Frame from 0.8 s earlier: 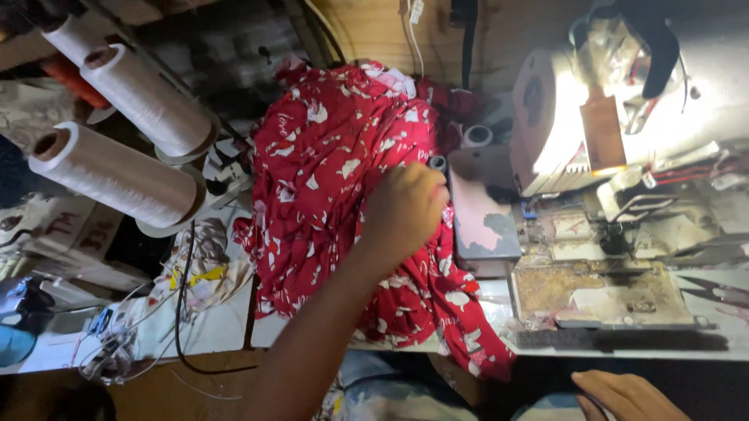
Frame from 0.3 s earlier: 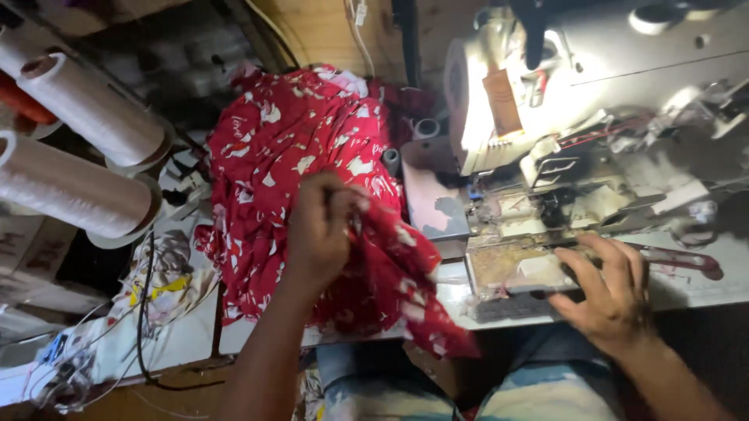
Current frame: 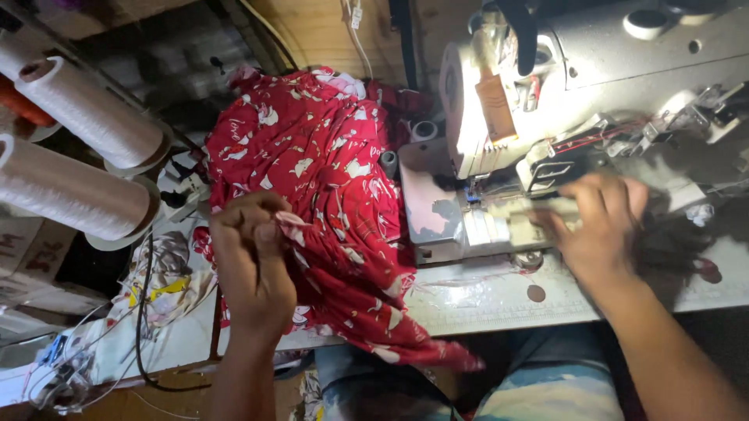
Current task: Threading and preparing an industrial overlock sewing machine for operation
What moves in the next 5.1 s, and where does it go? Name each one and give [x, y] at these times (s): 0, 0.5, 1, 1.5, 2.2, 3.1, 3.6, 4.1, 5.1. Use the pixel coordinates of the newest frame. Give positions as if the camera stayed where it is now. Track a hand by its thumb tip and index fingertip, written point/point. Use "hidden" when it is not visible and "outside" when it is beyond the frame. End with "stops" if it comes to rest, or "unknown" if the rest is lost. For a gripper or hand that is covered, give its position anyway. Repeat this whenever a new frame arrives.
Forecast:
red patterned fabric piece: [357, 292] [479, 370] [476, 353] [484, 364] [484, 367] [466, 361] [457, 363] [467, 355] [486, 355]
red-handled thread snips: [685, 262] [685, 262] [685, 262] [685, 262] [685, 262] [685, 262] [685, 262] [685, 262] [584, 326]
left hand: [263, 224]/[265, 226] [470, 341]/[467, 333] [420, 343]/[414, 340] [452, 345]/[442, 351] [473, 366]/[469, 345] [445, 343]/[451, 346] [447, 352]/[451, 354] [449, 351]/[459, 339] [456, 355]/[453, 363]
right hand: [531, 210]/[564, 195] [497, 346]/[481, 349] [548, 319]/[541, 336] [528, 334]/[530, 349] [505, 337]/[501, 342] [499, 344]/[485, 322] [497, 349]/[503, 357] [488, 365]/[499, 375] [564, 341]/[577, 306]

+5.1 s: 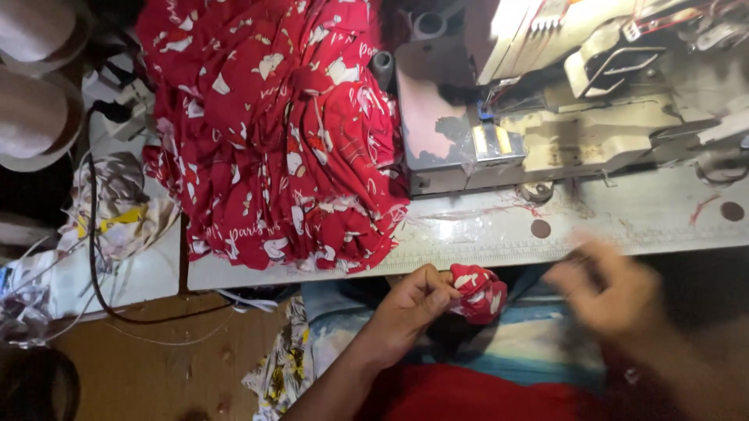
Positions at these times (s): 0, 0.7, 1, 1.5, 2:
red patterned fabric piece: [477, 294] [478, 308] [470, 299] [460, 305] [478, 283]
red-handled thread snips: [585, 264] [613, 219] [628, 193] stops
left hand: [446, 293]/[441, 300] [440, 287]/[441, 298] [475, 332]/[477, 321] [423, 291]/[417, 292] [445, 287]/[443, 297]
right hand: [557, 277]/[576, 242] [600, 207]/[601, 207] [506, 316]/[493, 260] [504, 314]/[500, 313] [595, 218]/[597, 189]

